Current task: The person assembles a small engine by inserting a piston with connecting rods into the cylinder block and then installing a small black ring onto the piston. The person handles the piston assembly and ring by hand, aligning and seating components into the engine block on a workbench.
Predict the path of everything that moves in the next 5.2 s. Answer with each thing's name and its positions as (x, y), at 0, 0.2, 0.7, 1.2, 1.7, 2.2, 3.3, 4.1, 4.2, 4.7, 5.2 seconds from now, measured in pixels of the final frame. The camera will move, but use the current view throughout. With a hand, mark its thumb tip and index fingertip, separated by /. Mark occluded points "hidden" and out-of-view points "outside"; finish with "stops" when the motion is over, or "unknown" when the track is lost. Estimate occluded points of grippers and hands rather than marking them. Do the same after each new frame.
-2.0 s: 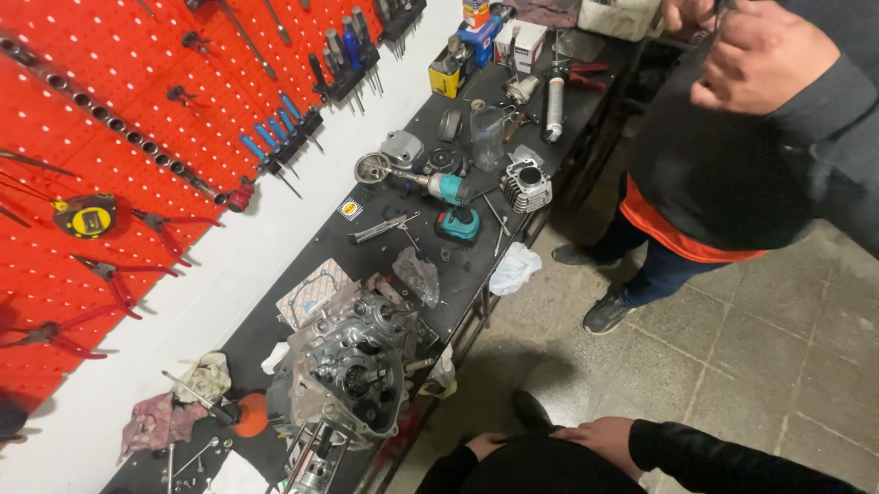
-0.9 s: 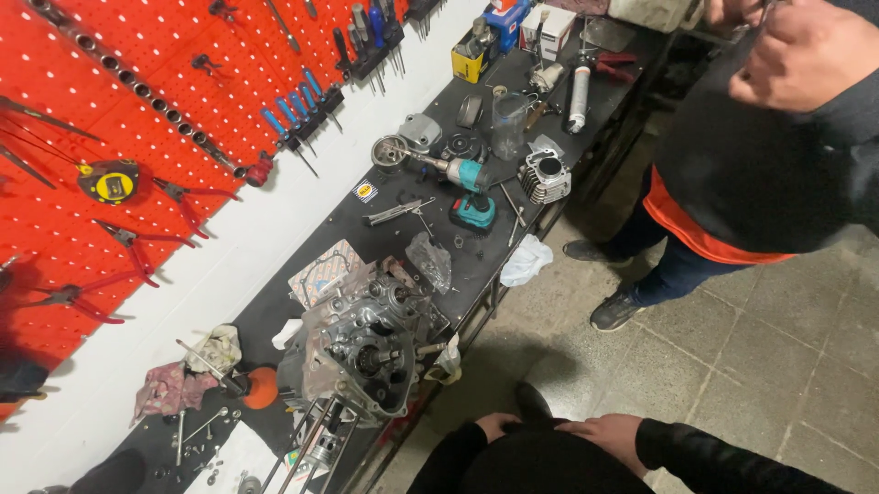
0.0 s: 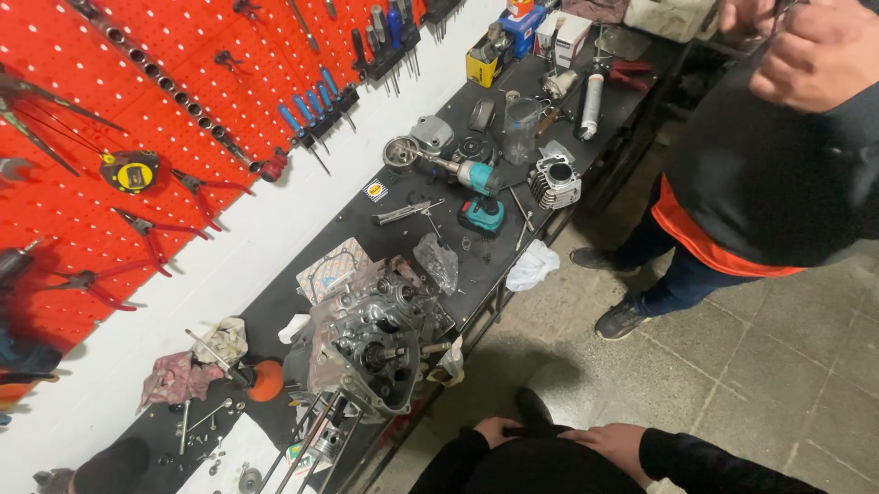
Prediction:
right hand: outside/(563, 446) (627, 492)/(558, 447) (627, 491)/(556, 446) (619, 489)/(557, 446) (596, 474)/(554, 443) (591, 465)/(553, 442) (587, 462)/(552, 438) (591, 462)/(556, 437) (592, 460)/(556, 435) (587, 457)/(555, 435) (580, 445)/(557, 422)

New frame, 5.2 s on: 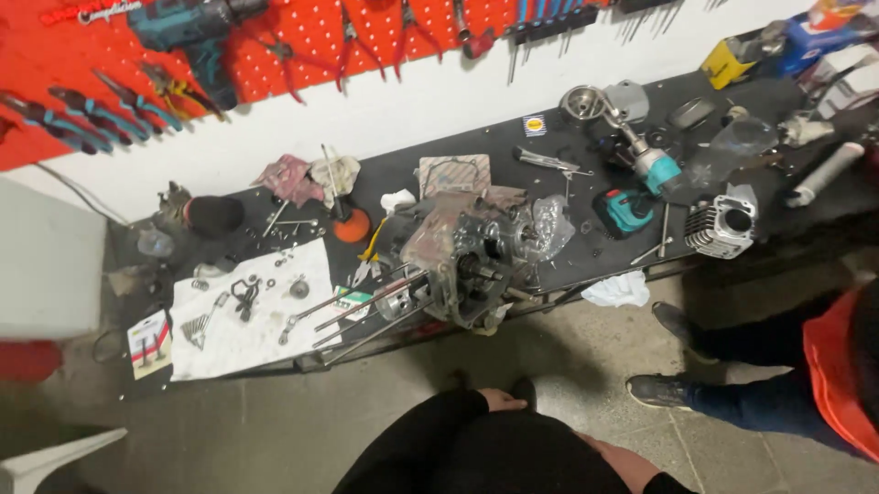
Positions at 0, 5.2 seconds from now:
left hand: (529, 407)/(519, 409) (409, 300)/(407, 287)

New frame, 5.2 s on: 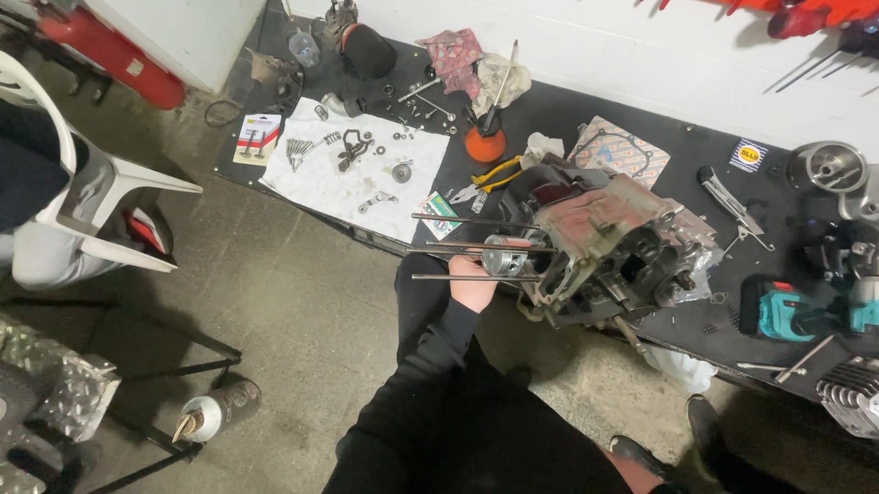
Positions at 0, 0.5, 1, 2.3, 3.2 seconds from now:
left hand: (510, 257)/(517, 243) (508, 270)/(502, 257) (496, 265)/(500, 261) (508, 264)/(495, 242) (511, 251)/(501, 245)

